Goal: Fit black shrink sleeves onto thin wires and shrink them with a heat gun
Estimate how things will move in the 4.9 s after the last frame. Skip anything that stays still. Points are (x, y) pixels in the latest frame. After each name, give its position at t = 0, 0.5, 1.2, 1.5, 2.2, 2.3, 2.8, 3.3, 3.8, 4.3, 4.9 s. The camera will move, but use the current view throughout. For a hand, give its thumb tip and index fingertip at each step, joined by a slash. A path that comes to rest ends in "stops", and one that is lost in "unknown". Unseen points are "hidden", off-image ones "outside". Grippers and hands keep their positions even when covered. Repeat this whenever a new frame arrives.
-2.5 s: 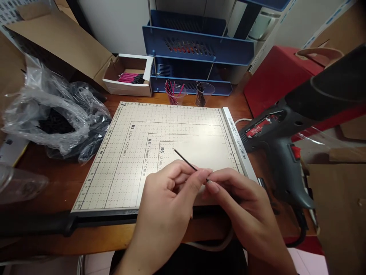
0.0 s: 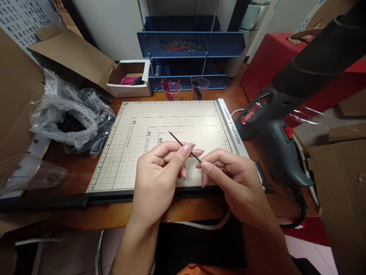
left hand: (194, 146)/(195, 154) (181, 139)/(192, 143) (194, 146)/(194, 148) (191, 144)/(191, 153) (189, 144)/(191, 152) (189, 144)/(192, 151) (206, 154)/(201, 162) (205, 153)/(203, 160) (207, 155)/(203, 160) (206, 153)/(202, 160) (204, 154)/(198, 165)
right hand: (200, 162)/(201, 180) (200, 163)/(199, 178) (198, 160)/(198, 181) (198, 161)/(198, 179) (197, 161)/(197, 179) (197, 161)/(199, 179) (198, 159)/(200, 175) (197, 161)/(198, 176) (200, 159)/(199, 179) (197, 160)/(197, 169) (197, 158)/(196, 168)

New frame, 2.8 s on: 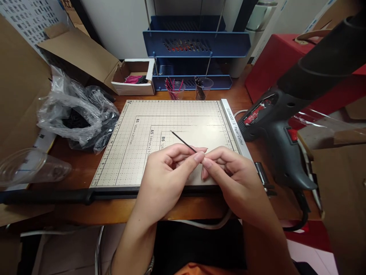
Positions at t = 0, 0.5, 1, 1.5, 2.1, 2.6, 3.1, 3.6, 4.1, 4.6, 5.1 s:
thin black wire with shrink sleeve: (188, 146) (186, 144) (187, 143) (187, 143) (188, 143) (189, 143) (191, 144) (184, 162) (186, 159) (187, 155) (187, 158)
left hand: (209, 153)/(204, 161) (208, 151)/(205, 159) (210, 154)/(205, 159) (209, 152)/(205, 159) (206, 152)/(200, 163) (206, 153)/(200, 160) (204, 151)/(197, 164) (210, 166)/(205, 188) (208, 158)/(198, 192) (208, 159)/(199, 186) (209, 161)/(205, 189)
right hand: (200, 158)/(202, 173) (199, 159)/(200, 174) (203, 157)/(201, 177) (200, 158)/(199, 168) (199, 156)/(198, 166) (199, 158)/(202, 174) (201, 158)/(203, 174) (202, 169)/(209, 188) (205, 165)/(205, 186) (200, 167)/(204, 180) (203, 167)/(210, 190)

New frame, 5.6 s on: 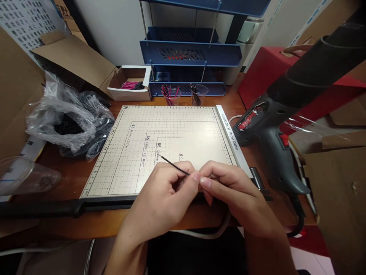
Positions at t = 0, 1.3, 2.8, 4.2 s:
thin black wire with shrink sleeve: (181, 170) (184, 167) (185, 154) (179, 167)
left hand: (202, 172)/(192, 201) (189, 160)/(178, 192) (184, 147)/(185, 155) (182, 165)/(187, 170)
right hand: (197, 176)/(201, 197) (198, 176)/(206, 196) (198, 167)/(200, 182) (215, 157)/(212, 139)

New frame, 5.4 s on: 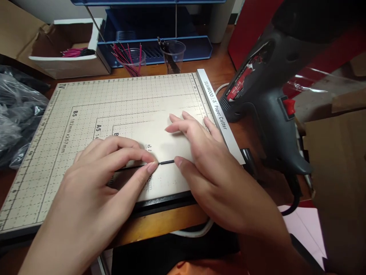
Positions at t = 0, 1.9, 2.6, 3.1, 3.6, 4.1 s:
thin black wire with shrink sleeve: (143, 165) hidden (154, 163) stops
right hand: (192, 165)/(166, 136) (188, 159)/(166, 138) (217, 145)/(210, 108) (200, 163)/(172, 123) (197, 165)/(171, 127) (196, 165)/(172, 129)

